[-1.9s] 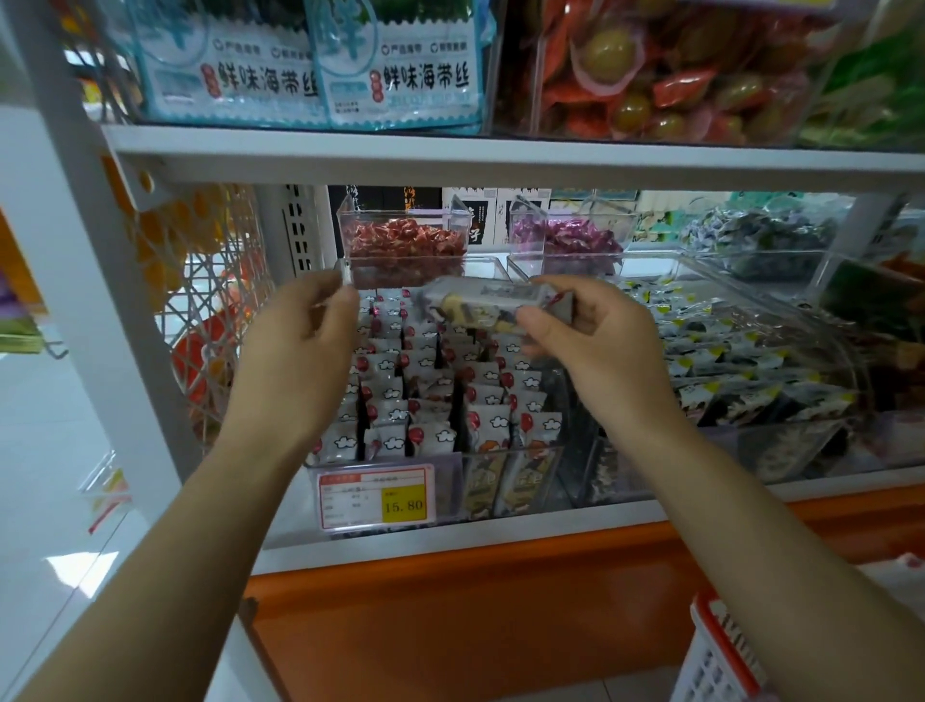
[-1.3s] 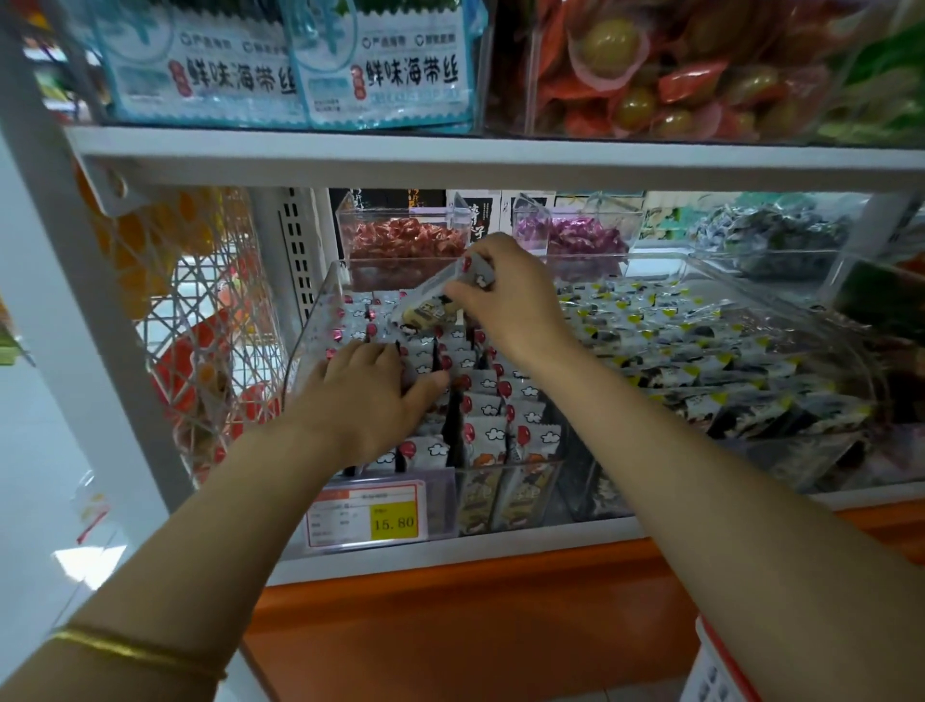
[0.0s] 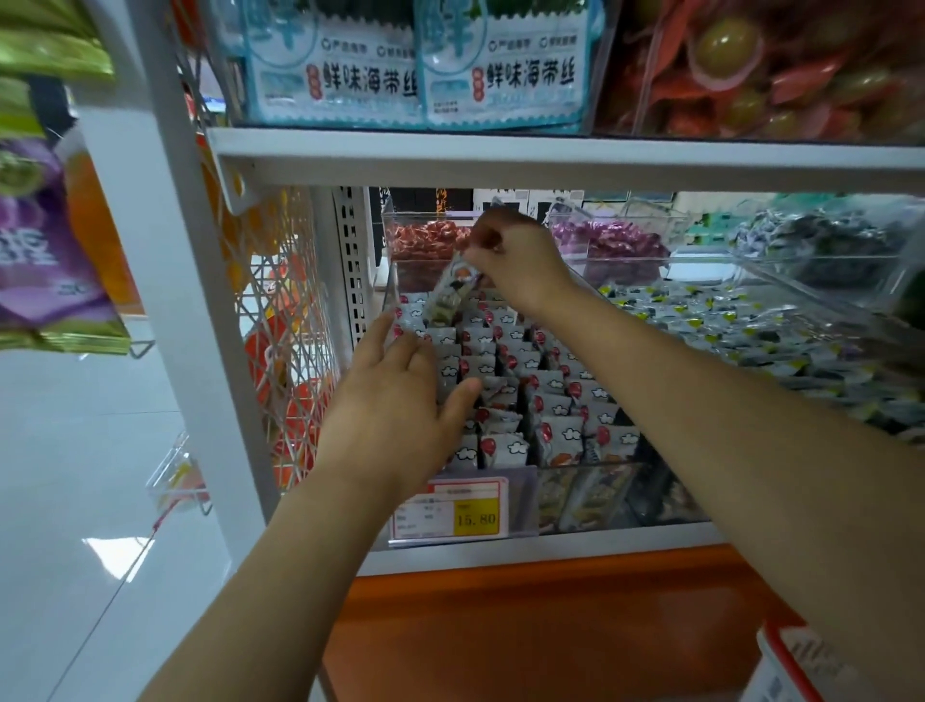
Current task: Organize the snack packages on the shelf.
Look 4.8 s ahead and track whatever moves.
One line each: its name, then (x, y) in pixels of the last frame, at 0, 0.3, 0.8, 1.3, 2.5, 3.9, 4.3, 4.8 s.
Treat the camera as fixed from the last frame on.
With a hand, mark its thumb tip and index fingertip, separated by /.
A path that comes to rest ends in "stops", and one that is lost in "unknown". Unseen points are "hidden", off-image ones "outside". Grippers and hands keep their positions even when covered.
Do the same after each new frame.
white and yellow cartoon snack bar: (454, 290) (550, 316) (608, 374) (601, 378) (579, 377) (609, 395) (617, 419) (601, 420)
left hand: (478, 369)/(431, 329) (476, 343)/(452, 287) (539, 365)/(541, 385) (507, 360)/(532, 351) (484, 329)/(487, 383) (566, 401)/(567, 338) (589, 397)/(585, 397) (573, 412)/(582, 383)
right hand: (469, 245)/(471, 250) (607, 285)/(613, 291) (690, 353)/(661, 368) (682, 359)/(711, 392) (670, 361)/(635, 376) (639, 372)/(631, 362) (638, 370)/(635, 382) (636, 376)/(622, 389)

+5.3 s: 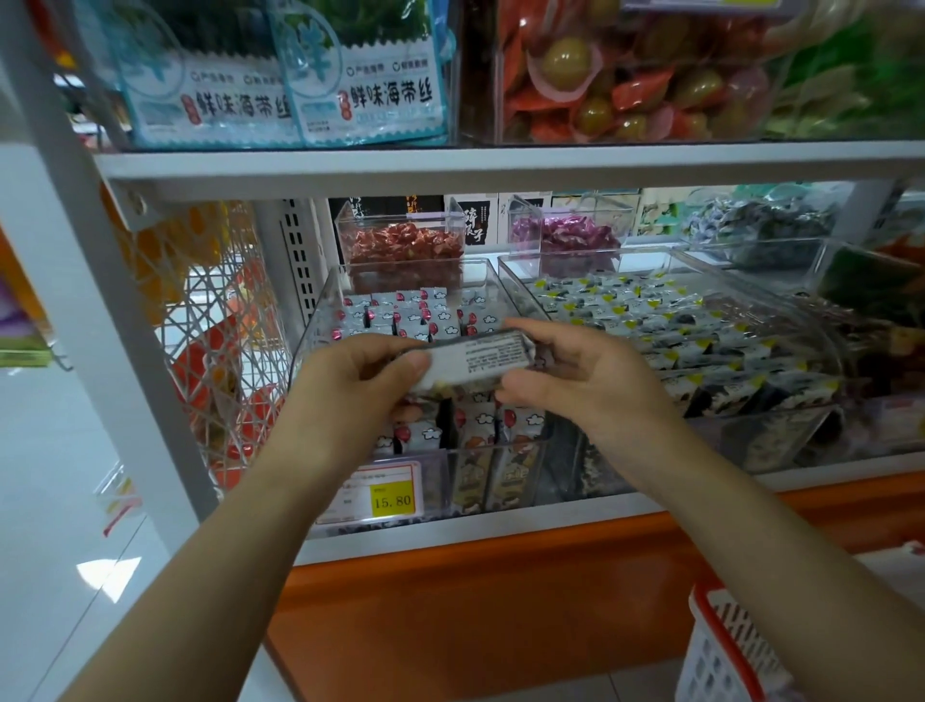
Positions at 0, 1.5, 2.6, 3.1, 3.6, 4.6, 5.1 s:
white and yellow cartoon snack bar: (470, 362) (382, 290) hidden hidden hidden hidden hidden
white and yellow cartoon snack bar: hidden hidden (446, 284) (500, 348) (500, 349) (487, 348) (486, 346)
left hand: (422, 353)/(441, 352) (415, 343)/(380, 302) (388, 333)/(372, 272) (423, 334)/(438, 362) (412, 333)/(405, 351) (416, 337)/(430, 342) (408, 325)/(415, 354)
right hand: (506, 375)/(499, 322) (366, 294)/(376, 279) (496, 259)/(494, 262) (573, 325)/(557, 338) (561, 329)/(559, 343) (557, 338)/(542, 354) (568, 334)/(554, 336)

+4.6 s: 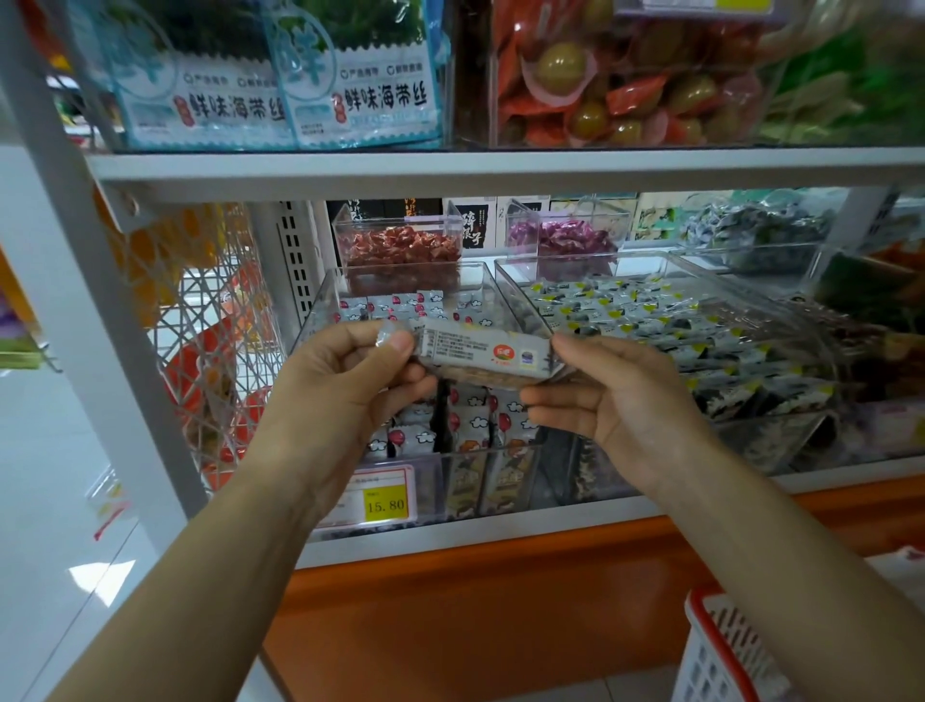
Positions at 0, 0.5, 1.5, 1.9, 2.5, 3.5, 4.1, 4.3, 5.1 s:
white and yellow cartoon snack bar: (480, 352) (479, 350) (494, 358) (508, 381) (490, 408) (429, 278) hidden hidden hidden
left hand: (409, 340)/(423, 345) (401, 328)/(407, 357) (445, 377)/(457, 335) (460, 405)/(478, 340) (447, 373)/(461, 384) (365, 333)/(330, 275) (371, 349)/(342, 307) (374, 347)/(346, 308) (346, 331)/(332, 300)
right hand: (551, 341)/(536, 358) (561, 337)/(547, 340) (543, 332)/(535, 312) (548, 348)/(543, 359) (527, 360)/(520, 379) (459, 259)/(463, 254) (364, 310)/(369, 312) (384, 275)/(382, 280) (480, 250)/(481, 255)

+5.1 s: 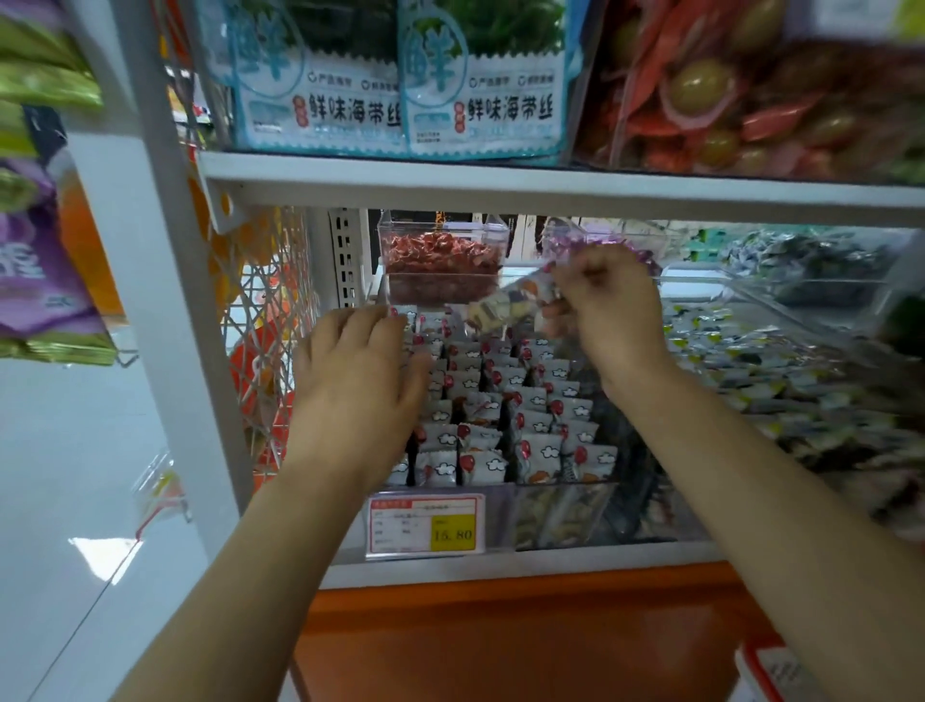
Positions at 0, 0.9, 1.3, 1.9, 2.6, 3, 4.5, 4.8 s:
white and yellow cartoon snack bar: (510, 302) (579, 378) (591, 381) (580, 376) (573, 369) (570, 375) (588, 429) (580, 430)
left hand: (421, 345)/(401, 310) (482, 357)/(503, 387) (523, 352)/(541, 349) (513, 353)/(514, 361) (477, 346)/(486, 358) (477, 348)/(491, 344) (561, 403)/(563, 407) (539, 390)/(542, 420)
right hand: (558, 268)/(558, 274) (652, 356)/(667, 384) (653, 356)/(659, 379) (639, 369)/(658, 391) (665, 372)/(657, 381) (661, 394)/(648, 358) (619, 386)/(624, 403) (611, 387)/(612, 400)

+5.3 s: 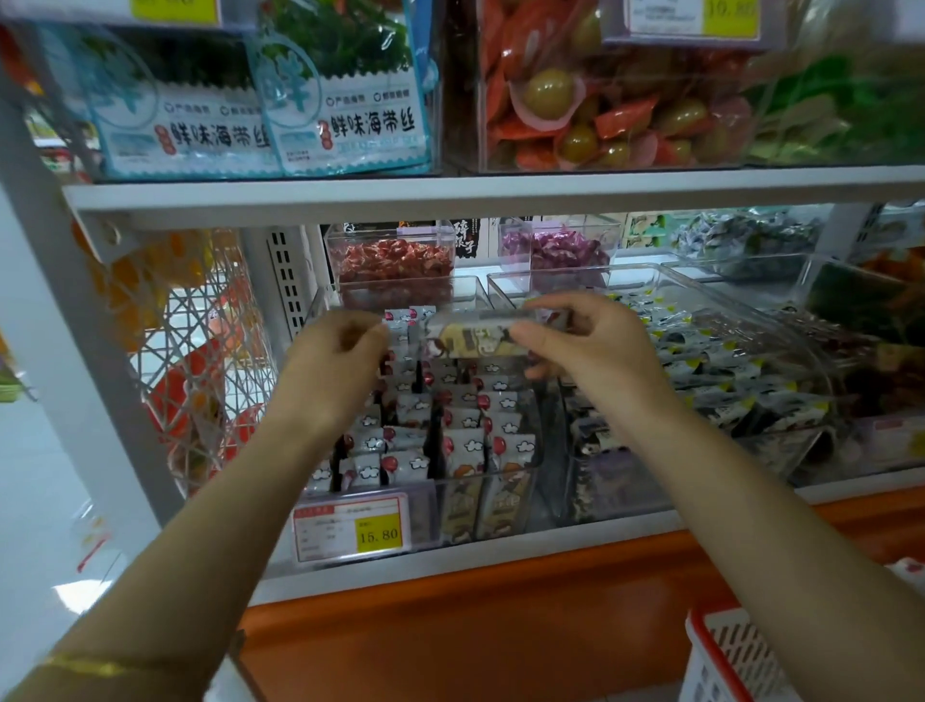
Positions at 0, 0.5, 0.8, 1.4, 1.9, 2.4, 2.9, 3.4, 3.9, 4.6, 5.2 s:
white and yellow cartoon snack bar: (478, 336) (448, 288) (418, 279) (375, 299) hidden hidden hidden hidden hidden hidden hidden
white and yellow cartoon snack bar: hidden hidden hidden hidden (409, 470) (409, 470) (403, 463) (489, 367) (450, 373) (467, 377) (493, 411)
left hand: (381, 318)/(390, 325) (427, 331)/(388, 302) (440, 328)/(396, 329) (400, 352)/(361, 308) (382, 367)/(344, 316) (369, 359)/(353, 326) (370, 439)/(376, 388) (397, 370)/(404, 346) (375, 343)/(409, 380) (405, 388)/(422, 372) (454, 416)/(453, 371)
right hand: (514, 328)/(524, 305) (461, 266)/(482, 266) (430, 256)/(449, 262) (361, 300)/(372, 276) (381, 312)/(362, 313) (435, 364)/(415, 353) (384, 451)/(395, 450) (552, 312)/(543, 328) (527, 364)/(518, 378) (525, 356)/(532, 383) (527, 361)/(528, 391)

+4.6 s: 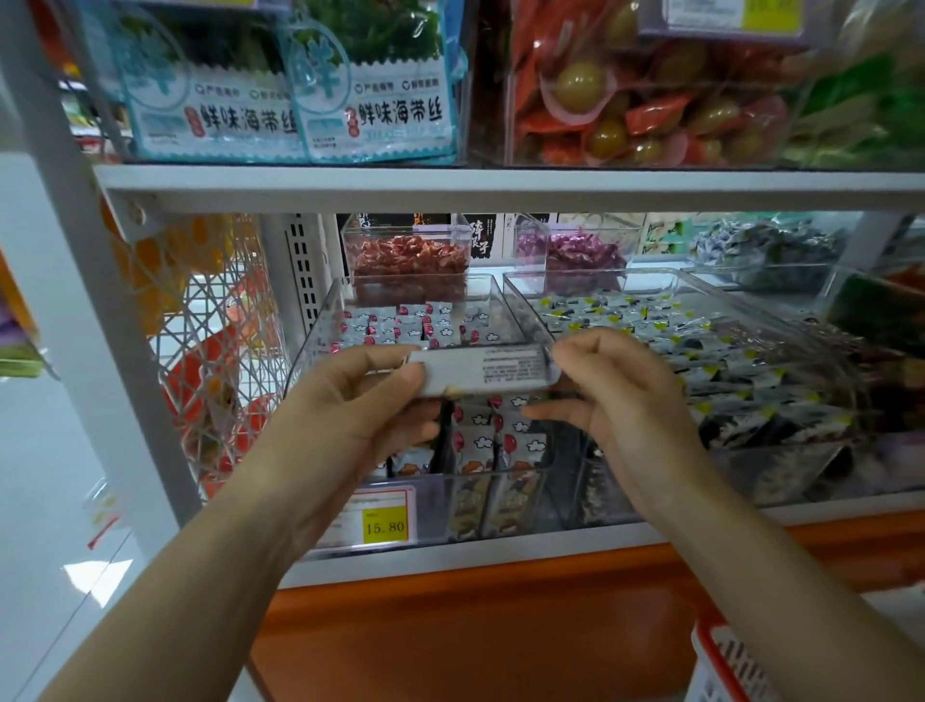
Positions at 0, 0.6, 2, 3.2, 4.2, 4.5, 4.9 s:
white and yellow cartoon snack bar: (481, 371) (506, 406) (497, 383) (414, 460) hidden hidden hidden
white and yellow cartoon snack bar: hidden hidden hidden (421, 407) (499, 367) (488, 368) (495, 372)
left hand: (419, 378)/(436, 364) (468, 408)/(468, 364) (412, 440)/(415, 443) (361, 374)/(389, 366) (425, 350)/(436, 379) (414, 350)/(431, 341) (423, 365)/(441, 365)
right hand: (541, 352)/(547, 379) (543, 357)/(542, 387) (521, 366)/(543, 332) (428, 385)/(419, 373) (569, 349)/(565, 364) (570, 359)/(555, 361) (564, 346)/(559, 354)

